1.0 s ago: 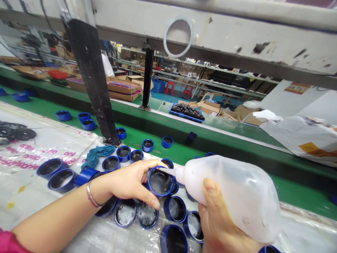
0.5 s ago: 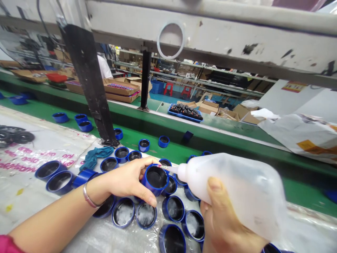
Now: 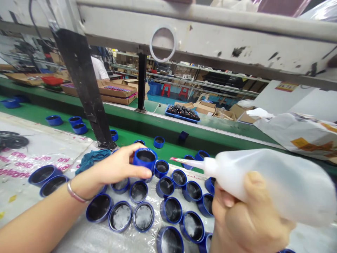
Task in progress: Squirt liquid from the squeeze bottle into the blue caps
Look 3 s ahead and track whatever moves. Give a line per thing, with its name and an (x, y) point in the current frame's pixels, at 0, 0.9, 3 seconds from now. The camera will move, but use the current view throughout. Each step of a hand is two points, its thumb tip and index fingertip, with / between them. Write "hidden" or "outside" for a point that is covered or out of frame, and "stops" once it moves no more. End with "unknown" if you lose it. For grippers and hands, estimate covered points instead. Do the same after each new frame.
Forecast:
translucent white squeeze bottle: (269, 181) outside (294, 185)
blue cap: (144, 162) (142, 133) (142, 133)
left hand: (154, 175)/(150, 157) (173, 138)/(172, 132) (154, 194)/(167, 173)
right hand: (238, 172)/(248, 187) (329, 196)/(333, 200) (308, 198)/(311, 191)

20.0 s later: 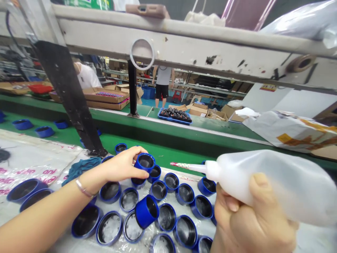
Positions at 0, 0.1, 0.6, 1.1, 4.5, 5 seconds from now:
translucent white squeeze bottle: hidden (288, 184) (295, 184) (254, 172) (205, 191) hidden
blue cap: (145, 164) (149, 156) (156, 150) stops
blue cap: (154, 174) (154, 174) (154, 174) (146, 168) (135, 174) (139, 176)
left hand: (149, 175)/(148, 159) (151, 165)/(151, 152) (151, 171)/(160, 158) (144, 179)/(152, 163) (136, 192)/(143, 163) (139, 194)/(148, 163)

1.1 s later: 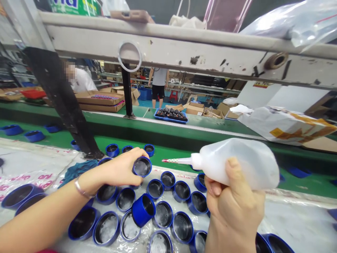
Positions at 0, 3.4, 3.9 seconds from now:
translucent white squeeze bottle: (237, 163) (197, 186) hidden
blue cap: (141, 167) (129, 173) (133, 174)
left hand: (139, 178)/(147, 162) (131, 190)/(137, 162) (133, 192)/(142, 161)
right hand: (221, 157)/(228, 162) (173, 188)/(180, 200) unknown

